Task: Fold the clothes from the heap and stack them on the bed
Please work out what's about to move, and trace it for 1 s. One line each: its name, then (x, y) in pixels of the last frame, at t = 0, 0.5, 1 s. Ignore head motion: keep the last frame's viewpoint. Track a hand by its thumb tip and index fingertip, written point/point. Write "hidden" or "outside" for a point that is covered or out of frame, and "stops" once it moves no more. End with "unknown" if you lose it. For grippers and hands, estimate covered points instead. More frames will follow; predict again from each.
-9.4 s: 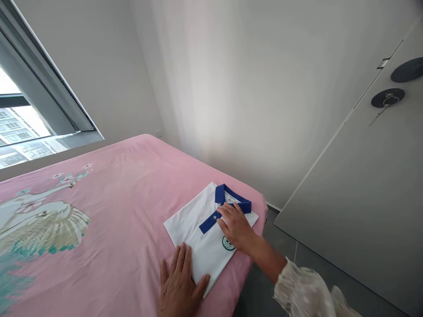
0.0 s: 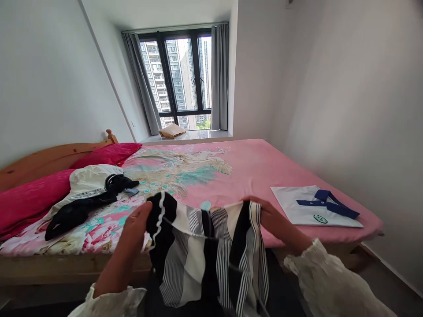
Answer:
black and white striped shorts: (208, 255) (206, 218) (210, 215)
right hand: (249, 209)/(242, 206) (262, 227)/(265, 222) (251, 260)/(246, 258)

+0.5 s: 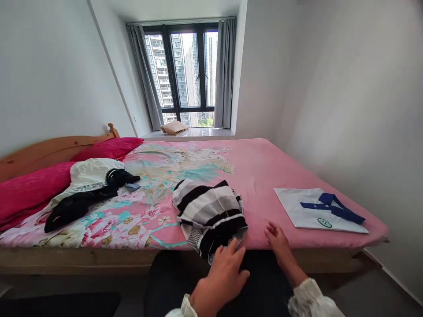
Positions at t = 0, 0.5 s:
left hand: (249, 270)/(249, 246) (226, 229)/(222, 221)
right hand: (265, 227)/(268, 221) (254, 260)/(248, 258)

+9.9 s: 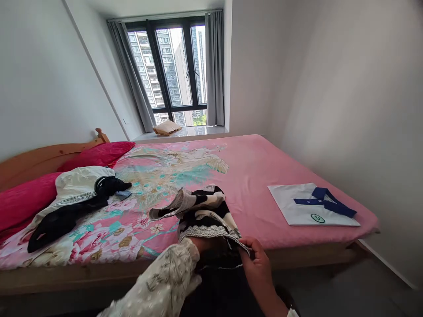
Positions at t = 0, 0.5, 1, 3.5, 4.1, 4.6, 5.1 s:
black and white striped shorts: (206, 222) (209, 237) (211, 235) (195, 178) (201, 218) (203, 217) (203, 213)
right hand: (240, 246)/(240, 243) (251, 271)/(246, 261) (242, 276)/(237, 258) (245, 104)/(245, 107) (249, 240)/(247, 227) (244, 243)/(245, 236) (245, 235)/(242, 220)

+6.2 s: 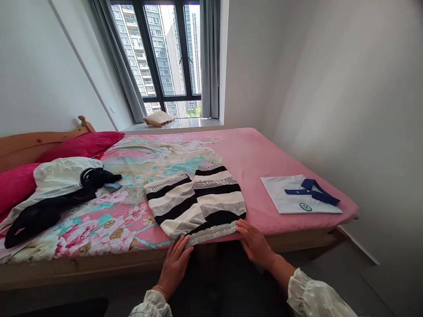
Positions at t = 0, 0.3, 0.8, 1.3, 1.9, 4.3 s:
black and white striped shorts: (196, 204) (196, 202) (194, 197) (192, 230) (191, 169) (214, 290)
left hand: (186, 254)/(193, 248) (186, 243)/(191, 235) (173, 231)/(179, 229) (51, 135)/(60, 116) (122, 77)/(123, 90) (181, 252)/(182, 266)
right hand: (246, 239)/(236, 229) (243, 230)/(235, 221) (243, 212)/(239, 208) (289, 89)/(283, 105) (244, 75)/(248, 80) (230, 238)/(226, 244)

